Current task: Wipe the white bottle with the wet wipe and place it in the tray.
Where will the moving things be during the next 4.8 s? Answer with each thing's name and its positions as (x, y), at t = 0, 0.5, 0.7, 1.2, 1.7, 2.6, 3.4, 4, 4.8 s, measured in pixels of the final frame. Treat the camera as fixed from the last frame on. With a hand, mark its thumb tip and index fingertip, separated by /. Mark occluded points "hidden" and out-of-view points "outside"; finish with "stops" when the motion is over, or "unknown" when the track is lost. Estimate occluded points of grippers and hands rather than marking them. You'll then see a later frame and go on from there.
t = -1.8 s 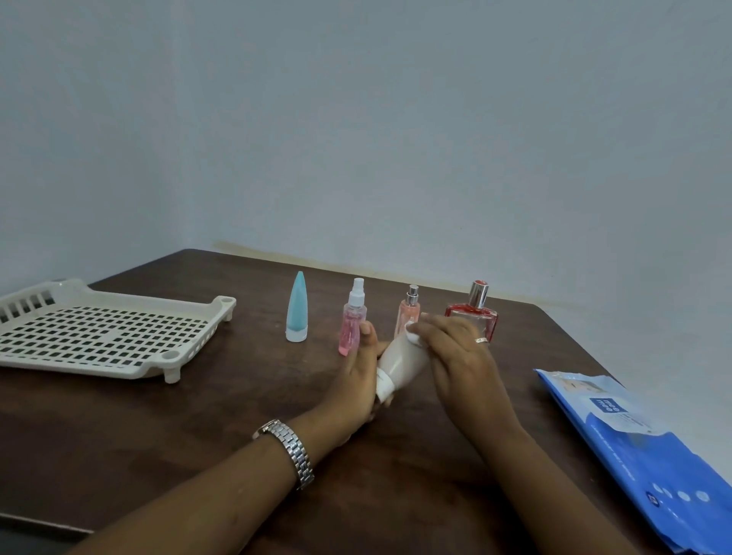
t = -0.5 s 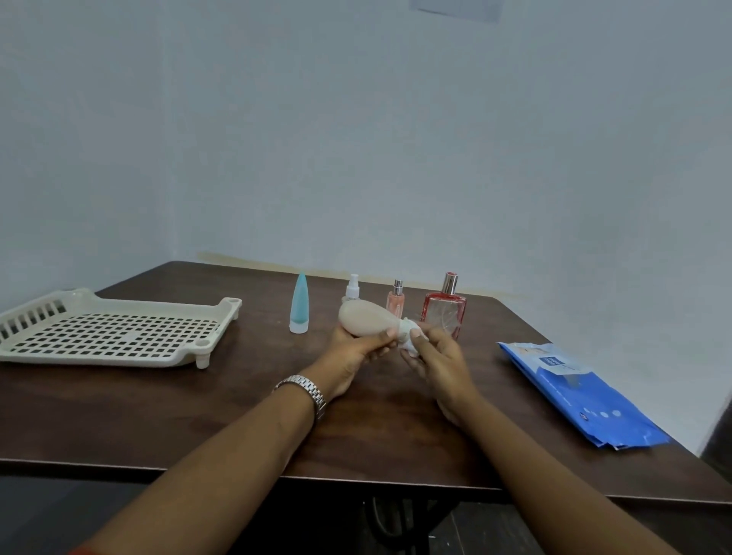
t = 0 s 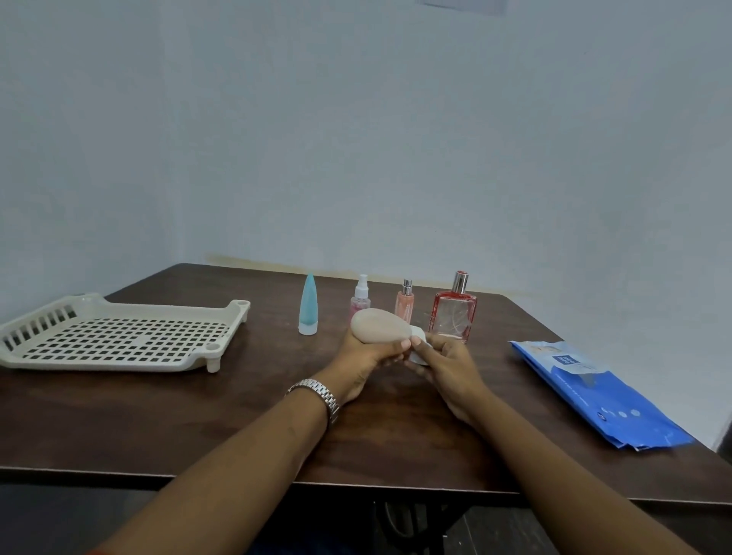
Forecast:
white squeeze bottle: (384, 327) (383, 325) (383, 326) (400, 328) (409, 335) (420, 389) (387, 307) (388, 311) (419, 362)
white wet wipe: (419, 343) (418, 332) (418, 330) (429, 348) (436, 350) hidden (421, 340) (419, 324) (416, 320)
left hand: (408, 345)/(395, 331) (408, 341)/(396, 333) (408, 342)/(398, 330) (417, 345)/(407, 315) (423, 355)/(420, 329) (421, 363)/(433, 360) (409, 319)/(390, 303) (411, 324)/(391, 302) (436, 371)/(430, 326)
right hand: (412, 337)/(399, 332) (408, 336)/(401, 327) (408, 337)/(403, 324) (421, 330)/(405, 334) (426, 326)/(405, 325) (420, 328)/(421, 355) (419, 332)/(406, 311) (412, 333)/(406, 310) (419, 322)/(410, 311)

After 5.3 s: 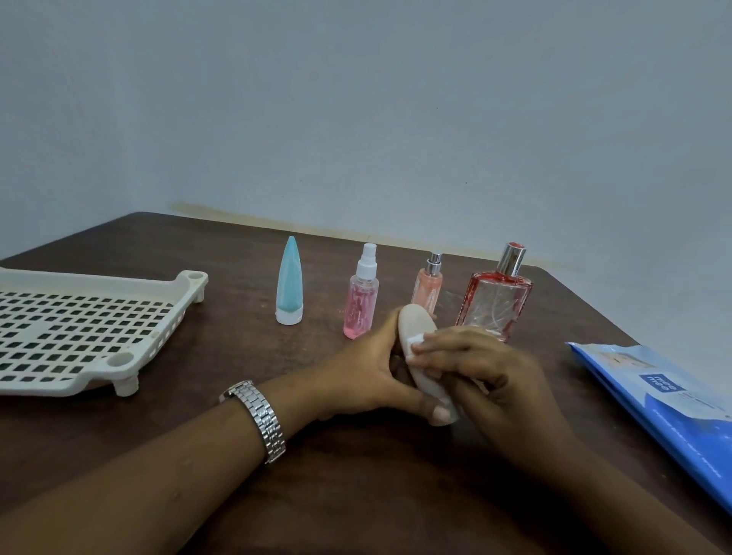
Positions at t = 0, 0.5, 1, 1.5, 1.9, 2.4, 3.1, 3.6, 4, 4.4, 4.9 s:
white squeeze bottle: (421, 352) (452, 355) (434, 350) (400, 323) (404, 299) (440, 319) (429, 297) (197, 257) outside outside outside
white wet wipe: (416, 342) (494, 315) (446, 314) (423, 336) (473, 327) (480, 304) (488, 312) (371, 334) (252, 305) (229, 294) (229, 296)
left hand: (444, 410)/(440, 318) (484, 383)/(463, 297) (476, 351)/(446, 305) (408, 277)/(414, 295) (395, 263)/(398, 268) (460, 344)/(454, 288) (444, 320)/(430, 272) (205, 267)/(163, 202) outside outside outside
right hand: (434, 362)/(408, 350) (484, 311)/(480, 302) (452, 334)/(446, 312) (433, 357)/(413, 337) (432, 342)/(458, 325) (484, 324)/(467, 291) (499, 304)/(486, 301) (397, 307)/(371, 314) (267, 283)/(260, 292) (245, 274)/(237, 283) (239, 279)/(237, 281)

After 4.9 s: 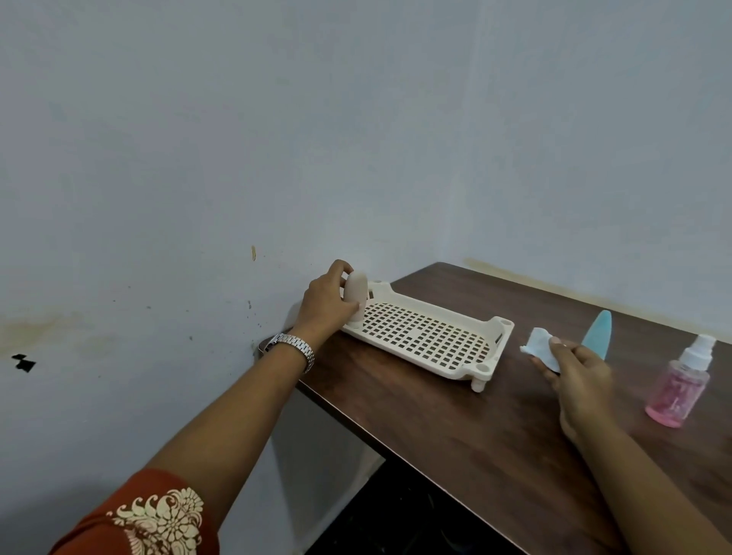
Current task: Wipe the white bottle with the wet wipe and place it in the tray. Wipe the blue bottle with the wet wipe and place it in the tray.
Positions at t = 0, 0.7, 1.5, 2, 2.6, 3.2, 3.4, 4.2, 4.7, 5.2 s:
blue squeeze bottle: (598, 336) (598, 336) (598, 336) (616, 359) (715, 425) outside outside outside outside outside
white wet wipe: (541, 348) (541, 347) outside outside outside outside outside (730, 421) (713, 429) (702, 431)
left hand: (357, 305)/(352, 277) (390, 298)/(375, 246) (598, 393)/(570, 318) (598, 402)/(603, 346) (689, 472)/(722, 422) (727, 469)/outside outside outside (724, 462)/outside (725, 463)/outside
right hand: (554, 338)/(548, 338) (551, 338)/(547, 337) outside/(727, 429) outside outside outside outside outside/(724, 413) outside/(691, 431) (730, 461)/(686, 434)

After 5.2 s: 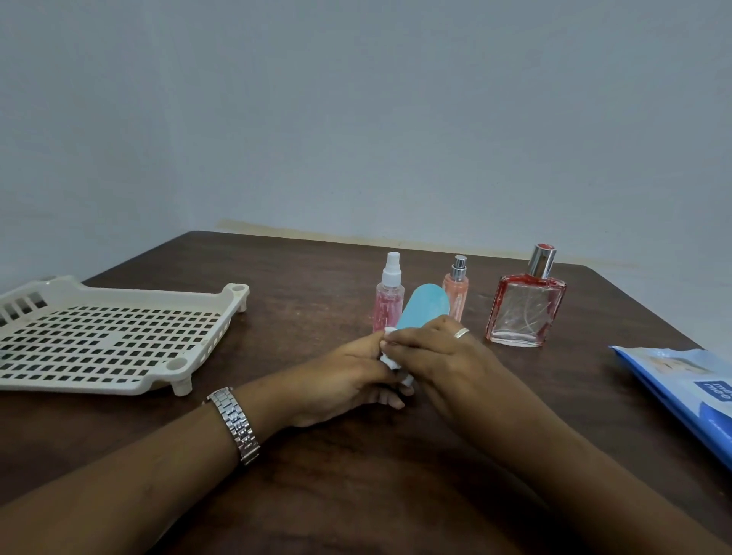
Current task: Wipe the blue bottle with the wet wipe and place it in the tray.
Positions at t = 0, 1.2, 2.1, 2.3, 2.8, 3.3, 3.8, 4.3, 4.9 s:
blue squeeze bottle: (420, 315) (418, 335) (410, 311) (406, 301) (408, 301) (408, 306) (407, 301) (408, 303) (413, 311)
white wet wipe: (391, 348) (410, 326) (429, 308) (405, 325) (404, 333) (404, 336) (407, 328) (409, 323) (432, 310)
left hand: (411, 369)/(430, 347) (412, 365)/(436, 348) (409, 334)/(433, 326) (404, 323)/(431, 316) (386, 311)/(425, 312) (385, 307)/(429, 315) (391, 305)/(417, 311) (390, 309)/(417, 316) (395, 317)/(420, 315)
right hand: (408, 370)/(384, 355) (428, 339)/(406, 323) (445, 317)/(427, 300) (426, 335)/(405, 313) (421, 338)/(404, 320) (422, 339)/(406, 326) (428, 331)/(412, 319) (430, 328)/(416, 315) (449, 314)/(437, 300)

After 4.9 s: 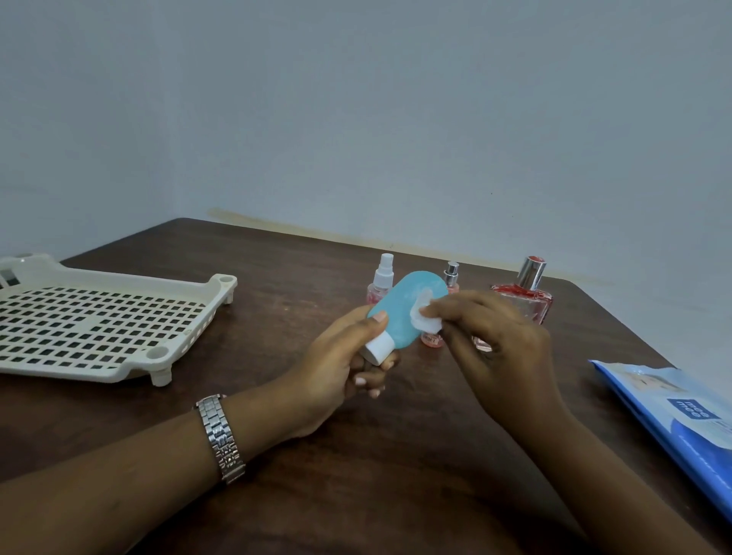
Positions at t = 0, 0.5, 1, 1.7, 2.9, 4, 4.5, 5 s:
blue squeeze bottle: (405, 312) (407, 314) (407, 319) (411, 323) (406, 321) (378, 278) (360, 275) (400, 286)
white wet wipe: (424, 312) (428, 311) (418, 312) (440, 299) (452, 304) (417, 320) (401, 330) (434, 333)
left hand: (388, 317)/(411, 317) (393, 317)/(413, 317) (397, 328)/(416, 315) (404, 329)/(417, 322) (391, 321)/(413, 315) (394, 324)/(396, 285) (387, 314)/(386, 279) (408, 339)/(412, 288)
right hand: (440, 318)/(430, 303) (444, 315)/(433, 304) (440, 318)/(417, 299) (460, 308)/(441, 296) (451, 303)/(447, 287) (410, 333)/(393, 305) (380, 350)/(384, 300) (400, 346)/(379, 313)

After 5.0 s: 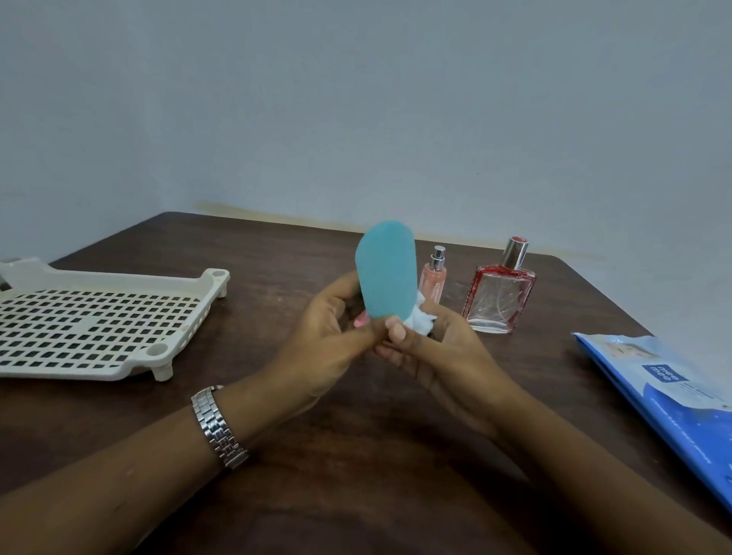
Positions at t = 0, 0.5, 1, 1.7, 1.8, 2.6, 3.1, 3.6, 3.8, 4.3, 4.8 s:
blue squeeze bottle: (387, 275) (395, 296) (390, 299) (389, 294) (387, 297) (340, 291) (357, 316) (359, 314) (347, 295) (334, 296) (339, 298)
white wet wipe: (420, 317) (426, 338) (410, 328) (433, 301) (426, 310) (341, 326) (356, 319) (364, 321) (345, 332) (340, 345) (348, 342)
left hand: (396, 324)/(398, 276) (409, 340)/(404, 296) (389, 325)/(399, 277) (403, 334)/(402, 291) (401, 335)/(398, 289) (309, 261)/(364, 253) (322, 274)/(377, 272) (326, 270)/(387, 276) (315, 262)/(384, 287) (294, 255)/(366, 276) (305, 256)/(367, 276)
right hand: (388, 332)/(369, 300) (383, 337)/(398, 359) (386, 338)/(371, 308) (391, 333)/(406, 293) (391, 333)/(394, 294) (369, 339)/(339, 308) (390, 331)/(359, 312) (393, 322)/(363, 314) (364, 336)/(336, 334) (371, 343)/(338, 333) (374, 340)/(351, 328)

